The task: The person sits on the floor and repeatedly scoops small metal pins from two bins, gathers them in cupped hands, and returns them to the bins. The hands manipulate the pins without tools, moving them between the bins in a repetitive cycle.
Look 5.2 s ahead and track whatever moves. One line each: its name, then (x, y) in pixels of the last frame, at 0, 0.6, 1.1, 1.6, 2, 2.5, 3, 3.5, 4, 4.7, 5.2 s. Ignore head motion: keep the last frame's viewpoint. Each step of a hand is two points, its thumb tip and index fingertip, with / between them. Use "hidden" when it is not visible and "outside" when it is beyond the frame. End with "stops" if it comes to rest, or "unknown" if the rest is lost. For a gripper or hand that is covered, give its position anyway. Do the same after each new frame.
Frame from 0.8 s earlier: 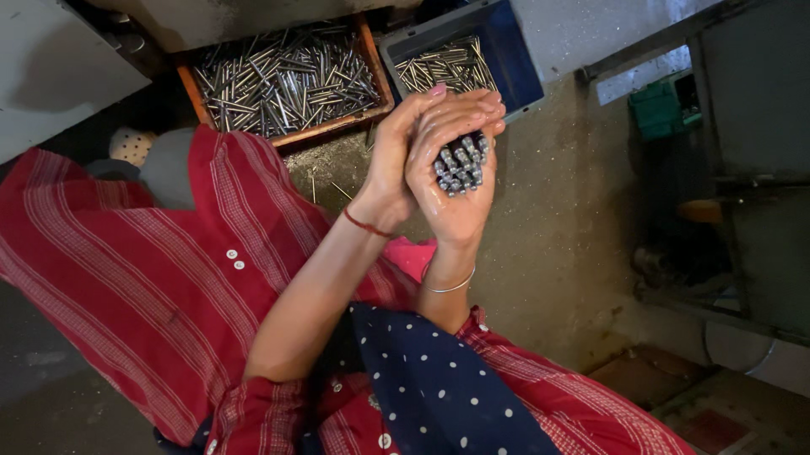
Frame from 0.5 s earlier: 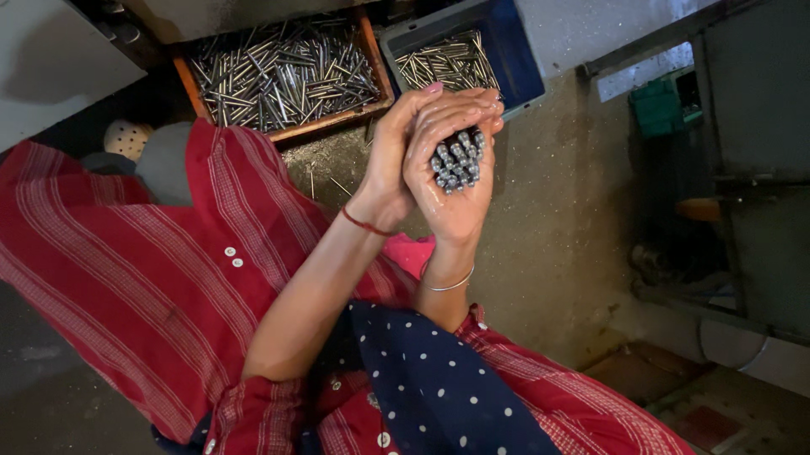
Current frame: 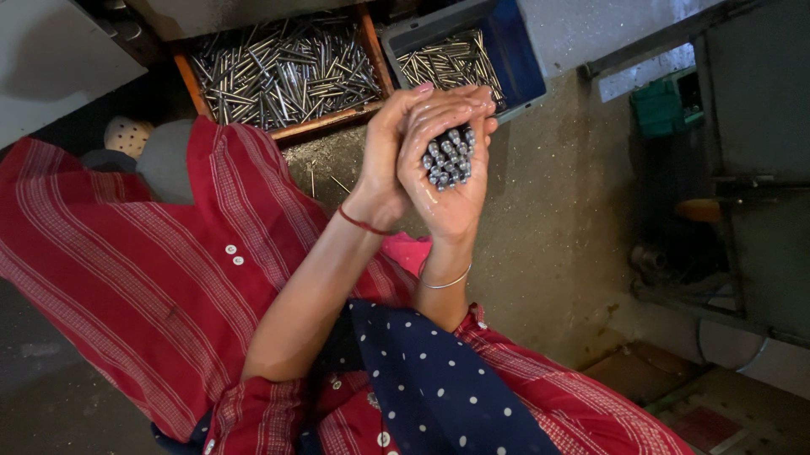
bundle of metal pins: (448, 158) (443, 166) (430, 175) (423, 174) (420, 173) (420, 176) (421, 174) (442, 129) (448, 104) hidden hidden
left hand: (420, 88)/(475, 94) (417, 90)/(470, 91) (415, 93)/(473, 94) (406, 94)/(464, 96) (401, 97)/(454, 98) (396, 98)/(446, 105) (396, 96)/(448, 96) (335, 2)/(359, 7) outside outside outside
right hand: (488, 106)/(481, 103) (483, 110)/(471, 110) (481, 106)/(463, 118) (472, 102)/(454, 113) (458, 102)/(450, 110) (454, 106)/(444, 120) (452, 109)/(447, 105) (459, 90)/(459, 91) (465, 63)/(451, 67) (259, 100)/(312, 57) (274, 71)/(292, 50)

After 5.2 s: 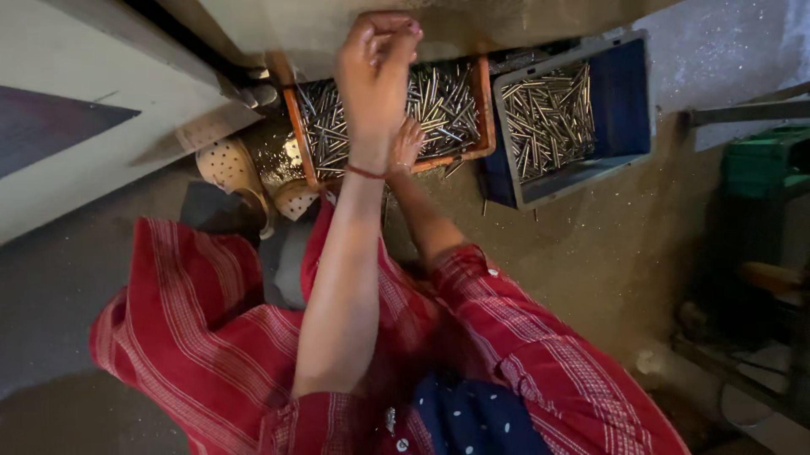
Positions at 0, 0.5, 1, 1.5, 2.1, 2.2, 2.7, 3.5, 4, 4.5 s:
bundle of metal pins: hidden hidden hidden hidden hidden (400, 124) (400, 137) (529, 204) (556, 338) (566, 368)
left hand: (411, 31)/(408, 23) (402, 21)/(406, 21) (402, 17)/(410, 20) (397, 16)/(407, 15) (392, 18)/(407, 14) (393, 18)/(407, 15) (397, 15)/(408, 13) (424, 130)/(523, 105) (496, 263)/(560, 230) (522, 293)/(587, 256)
right hand: (379, 111)/(402, 91) (374, 104)/(398, 86) (382, 109)/(384, 110) (380, 122)/(380, 114) (369, 95)/(374, 81) (370, 123)/(374, 107) (373, 146)/(374, 117) (481, 202)/(520, 186) (503, 328)/(540, 319) (514, 354)/(552, 348)

